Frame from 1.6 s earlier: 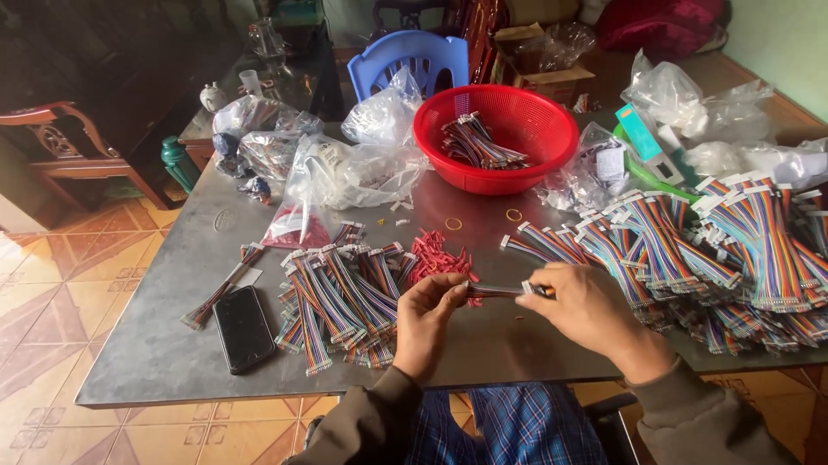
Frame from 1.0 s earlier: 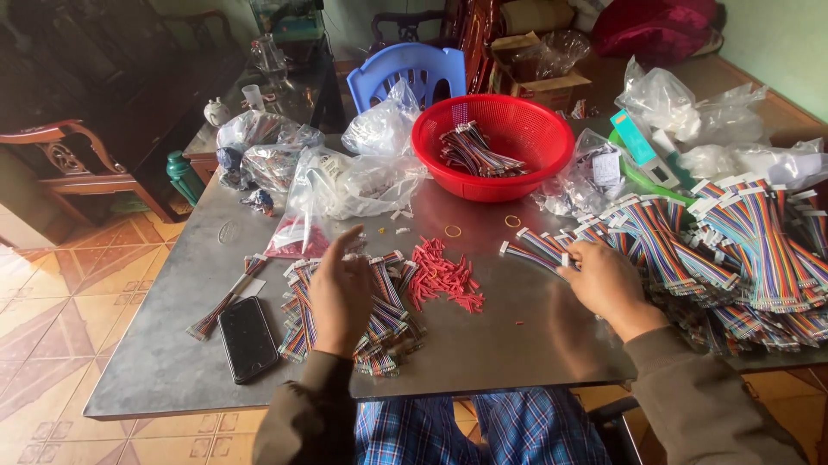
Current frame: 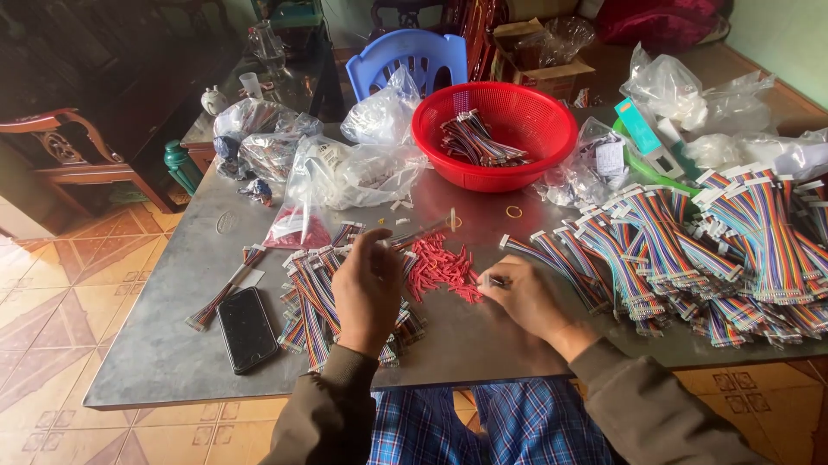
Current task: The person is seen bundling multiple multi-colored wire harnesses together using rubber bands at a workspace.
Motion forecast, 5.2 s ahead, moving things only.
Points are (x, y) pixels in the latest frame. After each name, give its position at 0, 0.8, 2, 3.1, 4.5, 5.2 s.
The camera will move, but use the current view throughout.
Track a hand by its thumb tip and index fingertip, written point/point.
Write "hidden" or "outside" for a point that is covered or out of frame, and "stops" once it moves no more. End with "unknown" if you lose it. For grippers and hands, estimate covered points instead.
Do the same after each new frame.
short test cable with white plug: (495, 280) (532, 299) (511, 309) (499, 301) (567, 262) (491, 281)
rainbow ribbon cable: (419, 235) (515, 262) (490, 303) (519, 280) hidden hidden
rainbow ribbon cable: (567, 269) (567, 269) (567, 269) (567, 269) (552, 259) (438, 233)
left hand: (389, 252)/(389, 232) (463, 285)/(459, 275) (484, 298)/(484, 292) (487, 300)/(485, 292) (338, 253)/(326, 221) (397, 246)/(402, 240)
right hand: (483, 288)/(482, 287) (506, 297)/(497, 289) (484, 313)/(481, 294) (495, 297)/(515, 318) (563, 272)/(568, 263) (478, 293)/(484, 287)

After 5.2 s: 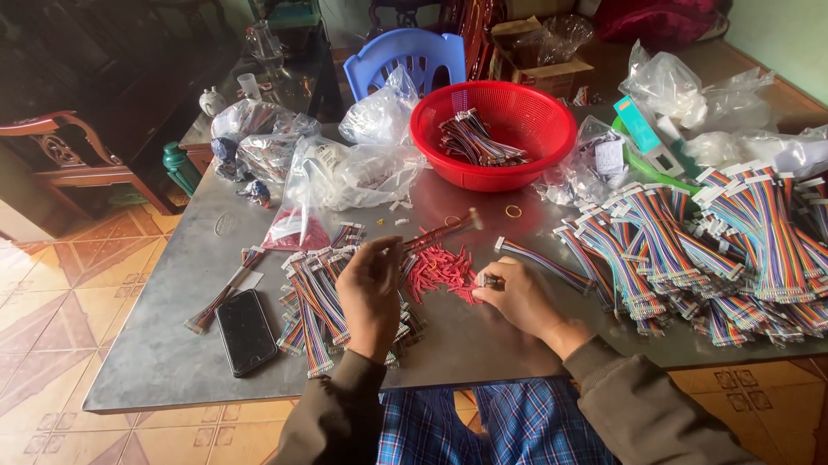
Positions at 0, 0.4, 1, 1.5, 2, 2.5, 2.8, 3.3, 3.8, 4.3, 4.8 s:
short test cable with white plug: (492, 282) (510, 282) (521, 293) (511, 305) (517, 309) (504, 303) (500, 303) (497, 302) (495, 299) (537, 287) (514, 322)
rainbow ribbon cable: (437, 234) (456, 264) (501, 247) (557, 281) (502, 302) (519, 299) (530, 294) (524, 288) (521, 281) (499, 292) (502, 331)
left hand: (396, 247)/(401, 241) (444, 283)/(445, 267) (448, 276)/(446, 263) (485, 298)/(483, 287) (488, 298)/(490, 292) (486, 300)/(485, 294) (494, 306)/(494, 297) (487, 299)/(486, 292) (487, 301)/(485, 292) (467, 291)/(467, 280) (470, 292)/(462, 276)
right hand: (478, 293)/(484, 287) (495, 288)/(499, 290) (503, 293)/(492, 284) (499, 309)/(489, 291) (487, 313)/(488, 297) (499, 302)/(514, 319) (502, 305)/(518, 324) (494, 305)/(513, 325) (495, 301)/(512, 318) (522, 299)/(534, 293) (498, 337)/(510, 343)

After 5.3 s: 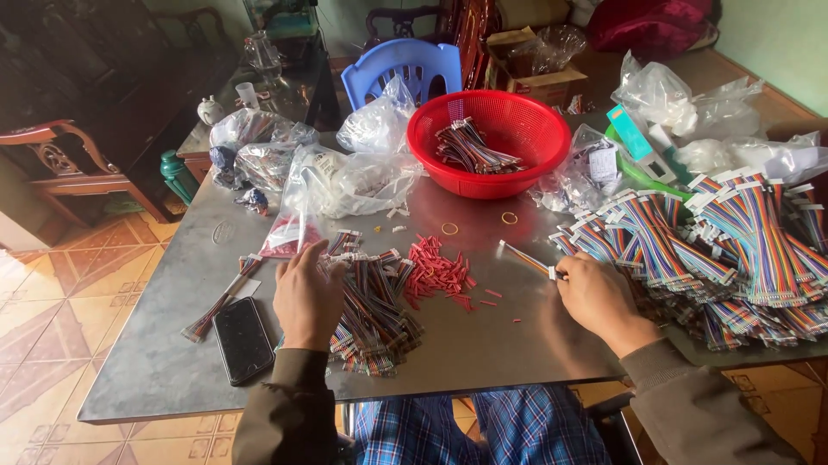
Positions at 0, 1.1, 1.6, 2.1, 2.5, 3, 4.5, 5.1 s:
short test cable with white plug: (559, 274) (507, 288) (535, 290) (549, 314) (534, 313) (513, 328) (501, 311) (494, 306)
rainbow ribbon cable: (534, 264) (452, 253) (487, 278) (515, 277) (531, 293) (536, 292) (510, 294) (503, 292)
left hand: (341, 264)/(326, 241) (389, 250)/(413, 258) (437, 271)/(438, 274) (469, 299)/(468, 283) (484, 308)/(486, 293) (489, 310)/(490, 299) (479, 306)/(479, 298) (480, 306)/(480, 297)
right hand: (559, 280)/(560, 277) (496, 298)/(501, 294) (519, 290)/(512, 287) (519, 307)/(510, 301) (528, 317)/(512, 289) (507, 318)/(492, 298) (496, 312)/(515, 331) (494, 308)/(512, 325)

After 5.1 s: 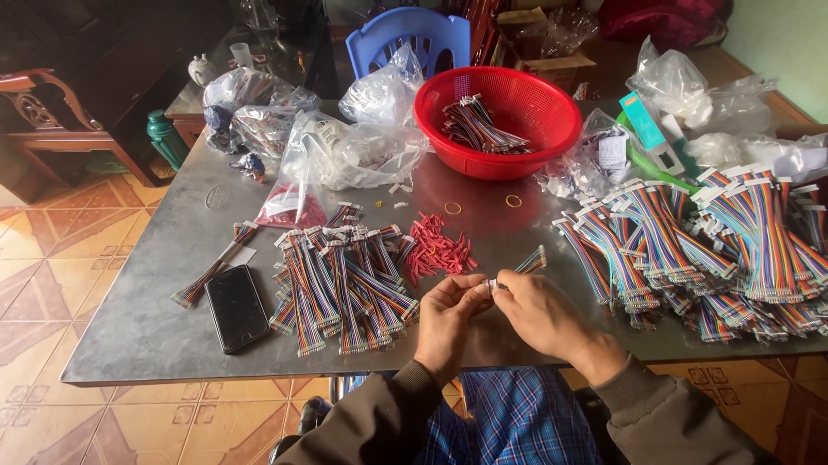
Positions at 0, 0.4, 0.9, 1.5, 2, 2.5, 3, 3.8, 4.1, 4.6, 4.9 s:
short test cable with white plug: (499, 287) (504, 287) (548, 288) (513, 302) (511, 310) (579, 268) (567, 268) (509, 278) (501, 288) (544, 283) (527, 292)
rainbow ribbon cable: (521, 270) (530, 272) (509, 292) (502, 319) (494, 328) hidden hidden hidden hidden hidden hidden
rainbow ribbon cable: hidden hidden hidden hidden hidden (572, 245) (547, 255) (465, 189) (491, 219) (525, 258) (546, 269)
left hand: (487, 285)/(486, 277) (487, 286)/(486, 276) (478, 283)/(477, 273) (473, 285)/(465, 262) (478, 285)/(468, 268) (339, 238)/(325, 206) (432, 261)/(431, 238) (410, 224)/(408, 214) (455, 258)/(448, 249) (477, 284)/(475, 276) (478, 286)/(481, 275)
right hand: (499, 289)/(516, 306) (504, 288)/(522, 308) (536, 297)/(544, 290) (495, 313)/(510, 325) (491, 322)/(499, 330) (583, 279)/(587, 273) (574, 281)/(577, 271) (494, 292)/(499, 287) (501, 295)/(501, 291) (519, 284)/(510, 280) (503, 292)/(496, 287)

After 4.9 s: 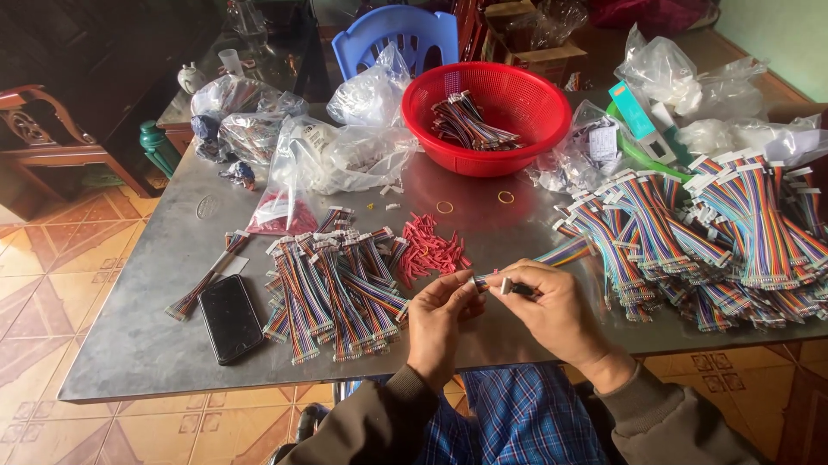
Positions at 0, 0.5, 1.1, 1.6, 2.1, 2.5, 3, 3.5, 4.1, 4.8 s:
short test cable with white plug: (519, 289) (503, 294) (513, 295) (509, 287) (488, 291) (491, 291) (495, 276) (557, 292) (518, 290) (542, 276)
rainbow ribbon cable: (537, 265) (541, 268) (520, 280) (532, 275) (512, 271) (514, 268) (483, 284) (508, 296) (359, 280) hidden
left hand: (470, 285)/(473, 273) (480, 287)/(479, 278) (485, 289)/(485, 282) (476, 286)/(476, 281) (483, 288)/(482, 281) (488, 291)/(488, 283) (469, 284)/(471, 274) (479, 286)/(471, 270) (347, 228)/(345, 217) (357, 281)/(291, 250)
right hand: (494, 290)/(488, 285) (495, 301)/(482, 282) (485, 300)/(485, 282) (497, 293)/(492, 294) (487, 297)/(501, 313) (493, 295)/(509, 309) (484, 289)/(491, 281) (544, 302)/(555, 315) (501, 306)/(507, 296) (516, 253)/(523, 234)

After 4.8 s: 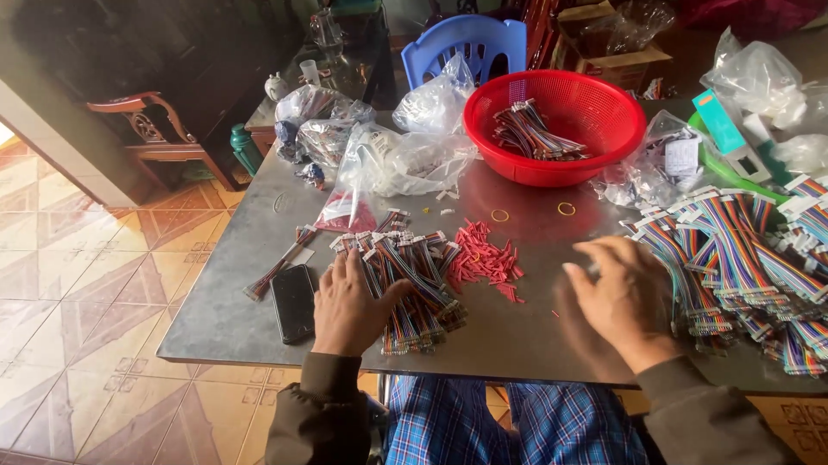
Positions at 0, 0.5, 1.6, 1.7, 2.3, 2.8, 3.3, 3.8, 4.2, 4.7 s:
short test cable with white plug: (595, 294) (615, 285) stops
bunch of rainbow wire harnesses: (402, 287) (402, 287) (395, 290) (392, 290) (393, 282) (399, 277) (393, 276) (397, 270) (392, 252) (401, 249)
left hand: (408, 281)/(351, 247) (411, 292)/(348, 255) (428, 274)/(400, 273) (431, 272)/(404, 273) (422, 275)/(382, 264) (425, 266)/(398, 251) (443, 273)/(429, 250) (441, 262)/(403, 241) (431, 263)/(384, 219) (452, 288)/(384, 216)
right hand: (572, 268)/(580, 248) (480, 271)/(472, 260) (405, 265)/(413, 260) (401, 264)/(409, 260) (394, 265)/(406, 252) (369, 264)/(398, 256) (375, 259)/(392, 249) (394, 246)/(411, 240) (384, 271)/(405, 234) (395, 287)/(414, 222)

